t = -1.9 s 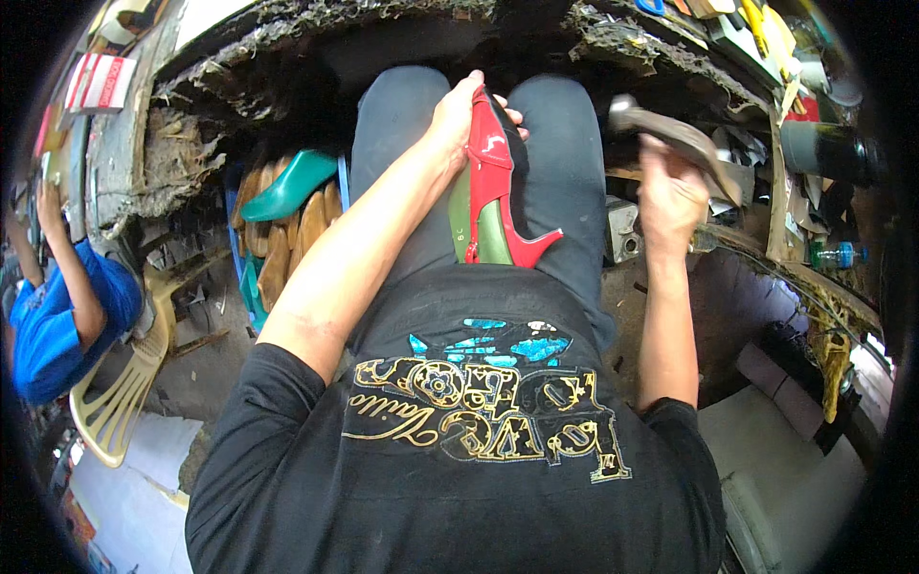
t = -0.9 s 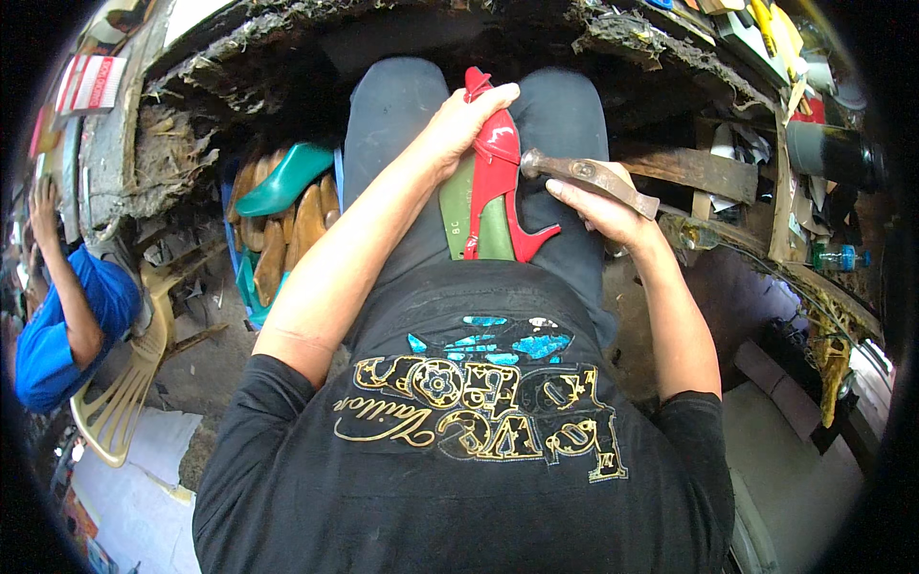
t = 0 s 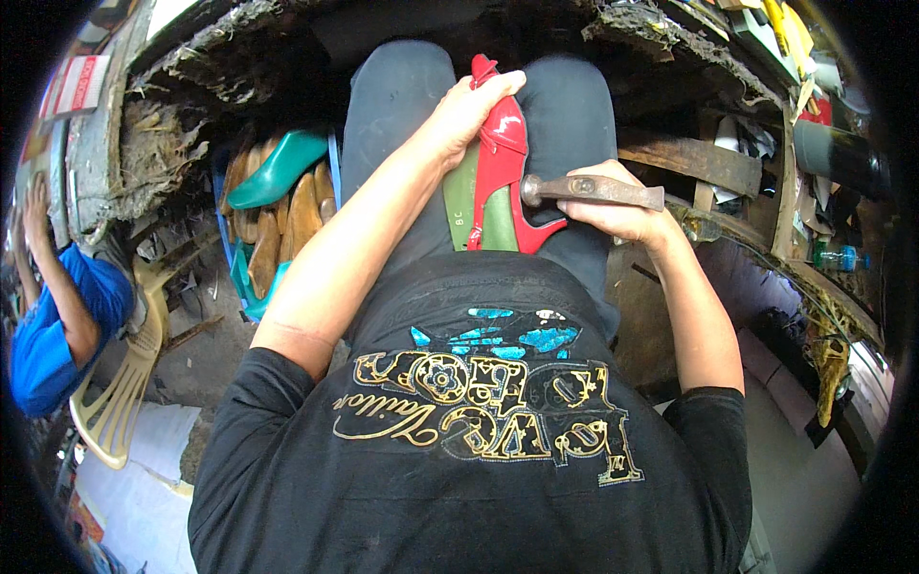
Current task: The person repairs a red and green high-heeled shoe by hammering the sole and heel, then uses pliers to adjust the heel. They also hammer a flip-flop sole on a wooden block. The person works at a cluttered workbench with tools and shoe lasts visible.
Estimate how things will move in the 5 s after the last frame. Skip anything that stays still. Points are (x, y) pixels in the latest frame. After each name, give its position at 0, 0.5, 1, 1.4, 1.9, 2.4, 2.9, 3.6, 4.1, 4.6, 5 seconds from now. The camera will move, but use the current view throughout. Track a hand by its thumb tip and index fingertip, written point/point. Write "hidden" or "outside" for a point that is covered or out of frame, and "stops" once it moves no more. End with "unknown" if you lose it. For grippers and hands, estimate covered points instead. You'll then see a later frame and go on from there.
red high-heeled shoe on green last: (495, 165) (494, 166) (495, 166) (498, 167) (493, 160) (469, 131) (540, 154) (481, 88) (462, 91) (476, 91) (480, 92)
cobbler's hammer with wooden handle: (593, 192) (593, 196) (595, 193) (591, 194) (590, 171) (619, 110) (632, 138) (646, 101) (558, 65) (599, 95) (648, 129)
left hand: (520, 78)/(506, 97) (522, 81)/(508, 98) (522, 81)/(508, 106) (522, 82)/(509, 101) (488, 52)/(505, 84) (431, 15)/(497, 41) (515, 238)/(489, 143) (435, 120)/(418, 64) (432, 116)/(407, 69) (431, 124)/(409, 72) (423, 123)/(392, 75)
right hand: (564, 208)/(562, 205) (564, 213)/(565, 211) (565, 211)/(551, 197) (567, 222)/(541, 207) (574, 214)/(552, 188) (585, 127)/(576, 115) (608, 117)/(618, 122) (624, 135)/(627, 94) (537, 84)/(488, 36) (586, 112)/(598, 104) (612, 137)/(614, 117)

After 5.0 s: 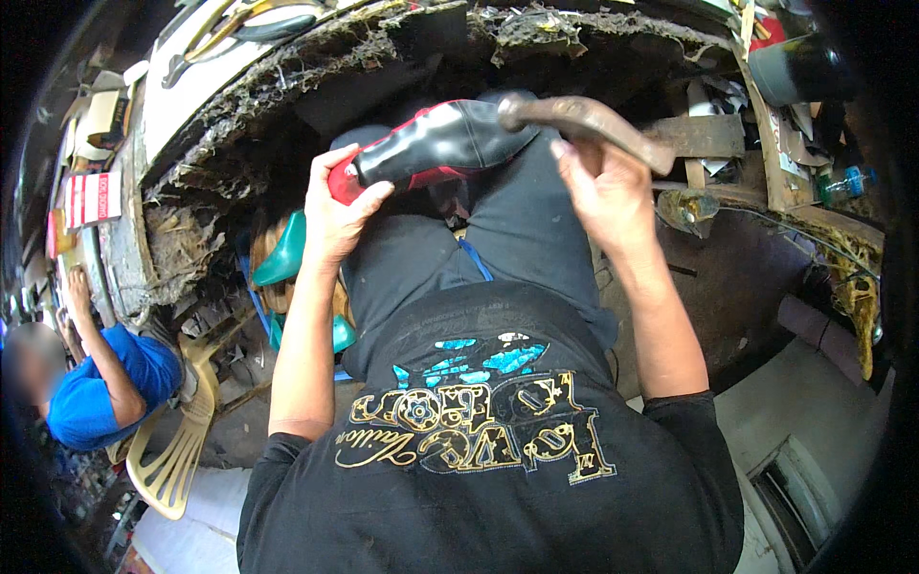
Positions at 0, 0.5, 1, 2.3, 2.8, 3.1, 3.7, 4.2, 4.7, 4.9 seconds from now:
red high-heeled shoe on green last: (431, 146) (435, 147) (424, 153) (436, 151) (429, 149) (428, 144) (424, 145) (423, 152) (429, 151) (414, 153)
cobbler's hammer with wooden handle: (586, 129) (593, 129) (509, 115) (579, 99) (578, 137) (564, 146) (572, 152) (519, 117) (582, 84) (510, 162)
left hand: (388, 188)/(353, 152) (387, 193)/(348, 150) (394, 194)/(352, 151) (388, 202)/(348, 159) (384, 190)/(348, 148) (387, 181)/(353, 143) (392, 187)/(352, 151) (403, 187)/(367, 148) (408, 190)/(371, 148) (402, 198)/(368, 155)
right hand: (553, 150)/(551, 130) (576, 146)/(582, 133) (520, 132)/(526, 120) (567, 125)/(574, 119) (578, 143)/(582, 136) (567, 149)/(573, 143) (560, 150)/(568, 135) (507, 143)/(511, 130) (485, 137)/(488, 123) (476, 187)/(469, 163)

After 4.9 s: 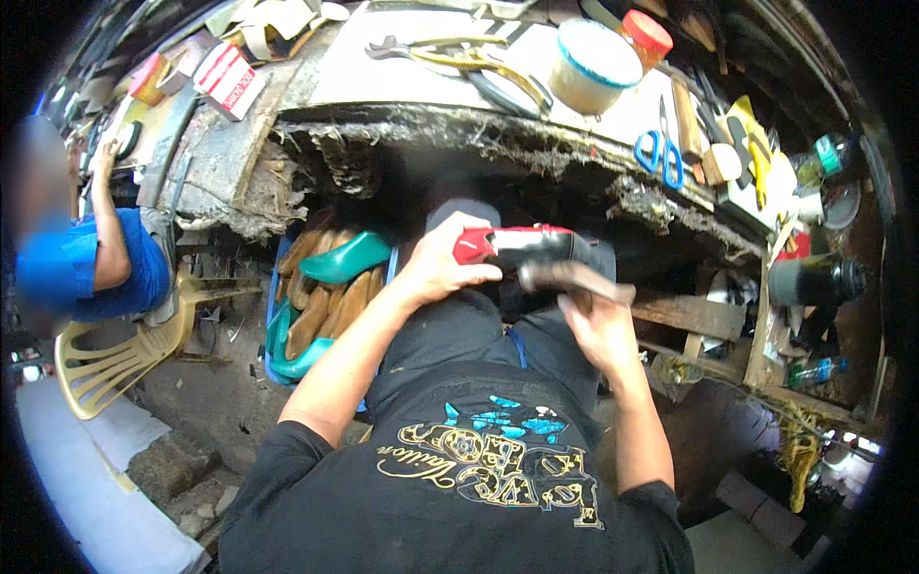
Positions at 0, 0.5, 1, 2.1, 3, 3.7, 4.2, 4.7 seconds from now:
red high-heeled shoe on green last: (520, 247) (528, 271) (518, 265) (511, 262) (518, 245) (512, 250) (516, 244) (541, 261)
cobbler's hammer with wooden handle: (577, 287) (573, 373) (573, 373) (573, 373) (573, 373) (573, 373) (573, 373) (579, 360)
left hand: (494, 276)/(484, 228) (493, 290)/(492, 245) (484, 294)/(481, 246) (478, 294)/(476, 245) (499, 260)/(507, 235) (501, 262)/(507, 238) (508, 265)/(509, 244) (500, 265)/(505, 248)
right hand: (558, 296)/(559, 276) (638, 253)/(650, 245) (541, 15)/(528, 13) (501, 11)/(492, 11) (533, 243)/(522, 242) (520, 237)/(512, 239) (513, 236)/(516, 240) (587, 397)/(591, 409)

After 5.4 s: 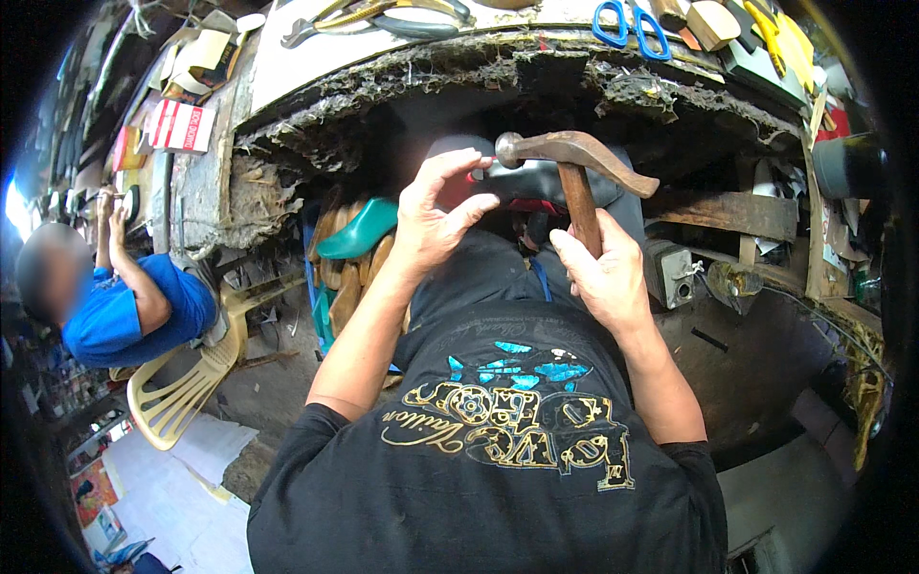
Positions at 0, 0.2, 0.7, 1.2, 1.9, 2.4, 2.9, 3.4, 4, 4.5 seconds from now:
red high-heeled shoe on green last: (520, 184) (531, 186) (528, 187) (523, 184) (531, 183) (527, 180) (518, 228) (514, 296) (515, 316) (506, 308)
cobbler's hammer with wooden handle: (574, 175) (572, 186) (564, 188) (618, 169) (708, 150) (643, 192) (609, 308) (588, 290) stops
pincers with gold-yellow handles: (337, 17) (337, 17) (337, 17) (337, 17) (337, 17) (337, 17) (337, 17) (337, 17) (332, 18) (435, 26)
left hand: (493, 203)/(480, 162) (492, 199)/(487, 172) (485, 202)/(491, 188) (493, 207)/(482, 173) (492, 195)/(483, 171) (488, 190)/(481, 170) (448, 160)/(459, 162) (449, 178)/(495, 213) (451, 234)/(477, 233) (443, 230)/(459, 238)
right hand: (555, 238)/(566, 236) (557, 246)/(569, 246) (550, 248)/(560, 248) (589, 234)/(600, 237) (626, 208)/(631, 214) (573, 218)/(591, 215) (606, 333)/(625, 348) (611, 274)/(635, 272) (356, 22)/(362, 2) (463, 89)/(460, 76)

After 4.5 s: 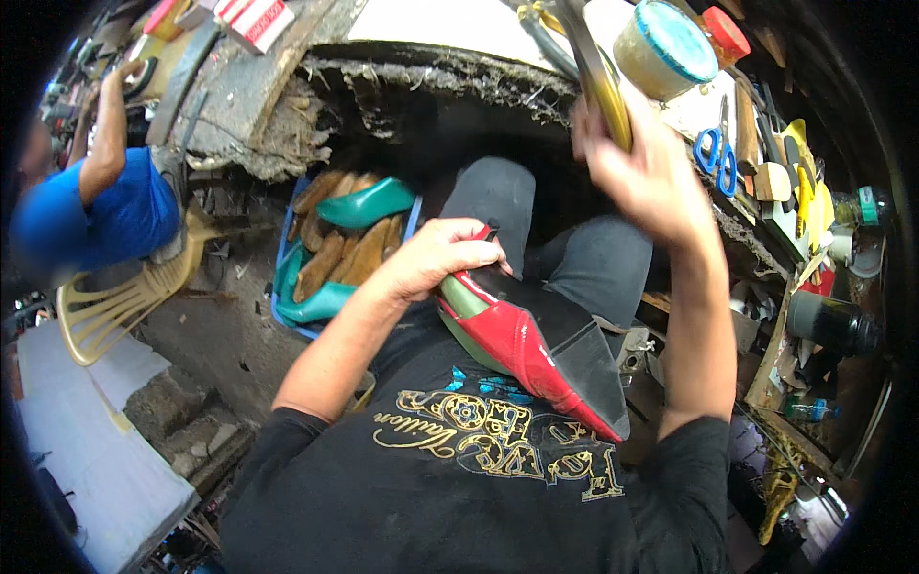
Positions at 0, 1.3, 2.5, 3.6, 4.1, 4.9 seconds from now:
red high-heeled shoe on green last: (524, 342) (536, 353) (522, 338) (583, 240) (557, 232) (586, 290)
cobbler's hammer with wooden handle: (620, 334) (620, 334) (620, 334) (589, 340) (621, 241) (594, 355)
pincers with gold-yellow handles: (600, 79) (583, 299) (602, 151) (528, 14) stops
left hand: (494, 251)/(499, 261) (541, 283)/(526, 287) (490, 238)/(503, 245) (547, 217)/(552, 198) (537, 250)/(541, 197) (608, 315)/(624, 256)
right hand: (592, 146)/(593, 133) (614, 343)/(600, 306) (634, 208)/(628, 171) (580, 368)/(587, 377) (615, 272)/(635, 266) (573, 378)/(588, 386)

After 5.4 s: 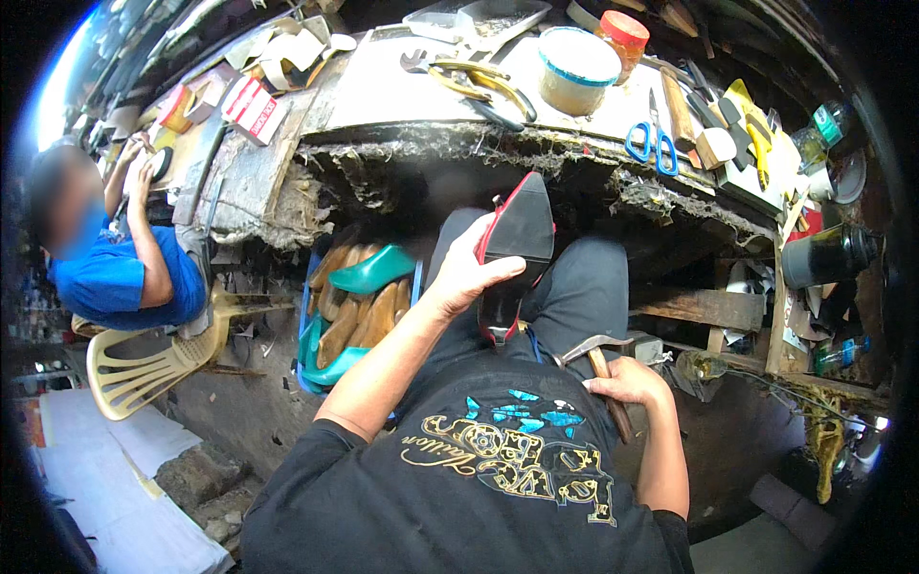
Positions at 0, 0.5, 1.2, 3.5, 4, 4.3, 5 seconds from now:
red high-heeled shoe on green last: (513, 255) (509, 275) (504, 270) (492, 289) (470, 276) (453, 281) (467, 284)
cobbler's hammer with wooden handle: (599, 363) (602, 342) (593, 200) (689, 114) (676, 100) stops
left hand: (524, 269)/(513, 216) (529, 250)/(525, 230) (521, 237)/(520, 211) (460, 224)/(501, 235) (430, 219)/(489, 239) (416, 229)/(483, 253) (434, 244)/(490, 263)
right hand: (584, 388)/(609, 393) (588, 371)/(598, 373) (582, 232)/(599, 221) (697, 140)/(705, 119) (702, 119)/(711, 105) (783, 169)/(786, 172) (572, 132)/(580, 125)

